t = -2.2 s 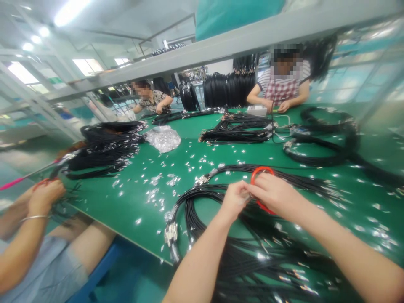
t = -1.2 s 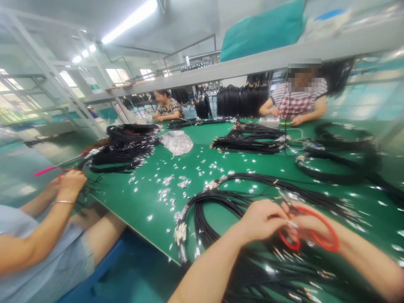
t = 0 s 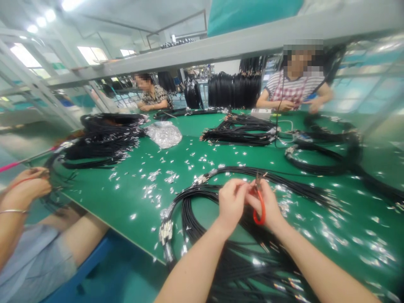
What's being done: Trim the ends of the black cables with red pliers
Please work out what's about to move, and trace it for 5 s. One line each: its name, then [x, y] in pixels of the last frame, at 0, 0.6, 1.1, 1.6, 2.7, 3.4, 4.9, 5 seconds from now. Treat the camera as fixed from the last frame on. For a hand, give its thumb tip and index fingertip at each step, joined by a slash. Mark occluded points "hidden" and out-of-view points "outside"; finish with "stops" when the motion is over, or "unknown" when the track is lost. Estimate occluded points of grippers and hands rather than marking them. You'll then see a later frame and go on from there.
red-handled cutters: [259, 200] [267, 205] [272, 205] [323, 212] [276, 205] [276, 199] stops
black cable: hidden hidden hidden [280, 222] [261, 191] [258, 193] [254, 188] [254, 189]
left hand: [246, 185]/[248, 186] [241, 179]/[239, 185] [244, 183]/[244, 188] [280, 234]/[284, 226] [263, 198]/[261, 200] [262, 198]/[261, 204] [255, 189]/[252, 195] [255, 189]/[252, 195]
right hand: [243, 192]/[252, 187] [250, 197]/[255, 207] [256, 191]/[256, 203] [301, 200]/[304, 194] [263, 191]/[264, 188] [259, 191]/[262, 192] [257, 187]/[260, 184] [257, 187]/[260, 184]

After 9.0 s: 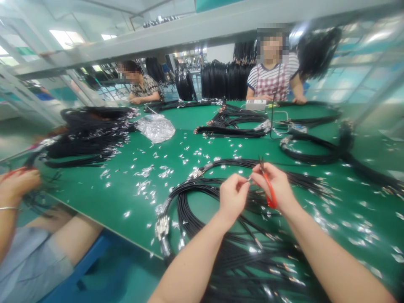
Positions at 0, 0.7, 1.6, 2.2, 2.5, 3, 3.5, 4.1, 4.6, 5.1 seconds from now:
red-handled cutters: [269, 185] [270, 186] [265, 185] [266, 186] [266, 187] [269, 187] [260, 195] [270, 191] [264, 193] [284, 213]
black cable: [249, 178] [250, 182] [247, 178] [248, 180] [249, 181] [241, 174] [242, 175] [240, 174] [249, 190] [264, 200]
left hand: [249, 183]/[249, 186] [253, 185]/[248, 188] [248, 178]/[247, 185] [249, 182]/[248, 188] [250, 187]/[253, 192] [245, 177]/[241, 180] [245, 178]/[240, 180] [243, 177]/[240, 179] [254, 198]/[252, 200] [265, 211]/[267, 213]
right hand: [253, 174]/[255, 173] [252, 179]/[256, 179] [248, 178]/[252, 173] [249, 179]/[254, 174] [251, 180]/[253, 177] [251, 179]/[255, 175] [250, 185]/[251, 183] [258, 183]/[257, 179] [258, 195]/[254, 196] [269, 209]/[269, 208]

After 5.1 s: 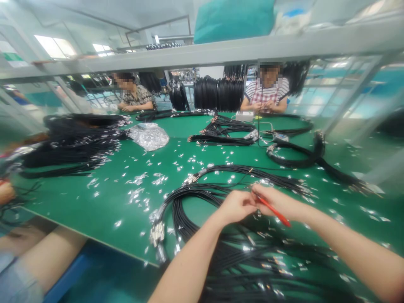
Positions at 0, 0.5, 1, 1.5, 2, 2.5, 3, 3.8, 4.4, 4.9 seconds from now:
red-handled cutters: [270, 208] [272, 210] [269, 207] [270, 206] [260, 209] [244, 190] [245, 189] [255, 198] [282, 201] [303, 206]
black cable: [254, 199] [254, 197] [253, 196] [253, 194] [237, 178] [232, 176] [233, 176] [234, 178] [241, 178] hidden
left hand: [255, 208]/[257, 210] [252, 202]/[255, 205] [252, 204]/[258, 206] [253, 198]/[253, 203] [234, 180]/[236, 182] [231, 178]/[232, 178] [230, 175]/[231, 176] [235, 178]/[234, 182] [243, 185]/[243, 187] [270, 230]/[265, 228]
right hand: [258, 206]/[258, 205] [261, 204]/[262, 203] [258, 205]/[259, 202] [256, 200]/[261, 197] [251, 203]/[253, 196] [227, 182]/[235, 178] [229, 183]/[236, 179] [240, 191]/[247, 201] [266, 194]/[270, 199] [291, 203]/[289, 196]

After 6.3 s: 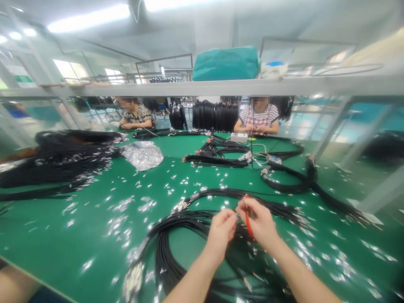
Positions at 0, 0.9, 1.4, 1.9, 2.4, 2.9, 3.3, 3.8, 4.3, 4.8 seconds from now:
red-handled cutters: [248, 221] [247, 215] [249, 219] [244, 230] [246, 231] [256, 234] [247, 222] [257, 247] [275, 246] [269, 234]
black cable: [237, 211] [233, 216] [229, 208] [226, 206] [228, 208] [226, 208] [236, 221] [242, 238] [256, 243] [233, 210]
left hand: [238, 215]/[235, 223] [234, 213]/[232, 222] [231, 210]/[230, 214] [227, 209]/[227, 212] [228, 212]/[227, 213] [228, 211]/[227, 214] [241, 222]/[236, 228] [246, 249]/[247, 251] [257, 250]/[261, 256] [228, 213]/[230, 218]
right hand: [240, 211]/[239, 210] [235, 208]/[240, 203] [237, 210]/[240, 204] [233, 221]/[234, 212] [233, 222]/[234, 217] [240, 227]/[241, 225] [245, 223]/[235, 224] [256, 249]/[250, 256] [257, 249]/[257, 242] [252, 225]/[257, 220]

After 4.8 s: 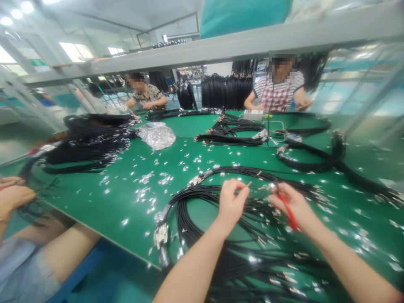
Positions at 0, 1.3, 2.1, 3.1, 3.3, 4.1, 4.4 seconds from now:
red-handled cutters: [286, 208] [262, 201] [275, 223] [302, 199] [285, 192] [262, 186] [264, 186]
black cable: hidden hidden hidden [267, 211] [257, 191] [250, 189] [248, 186]
left hand: [243, 188]/[245, 192] [240, 183]/[240, 187] [246, 191]/[247, 197] [267, 217]/[269, 222] [255, 196]/[258, 197] [253, 192]/[252, 199] [247, 189]/[247, 190]
right hand: [268, 199]/[273, 195] [245, 195]/[248, 192] [260, 203]/[258, 217] [287, 192]/[290, 185] [272, 191]/[274, 178] [249, 185]/[252, 178] [251, 180]/[256, 175]

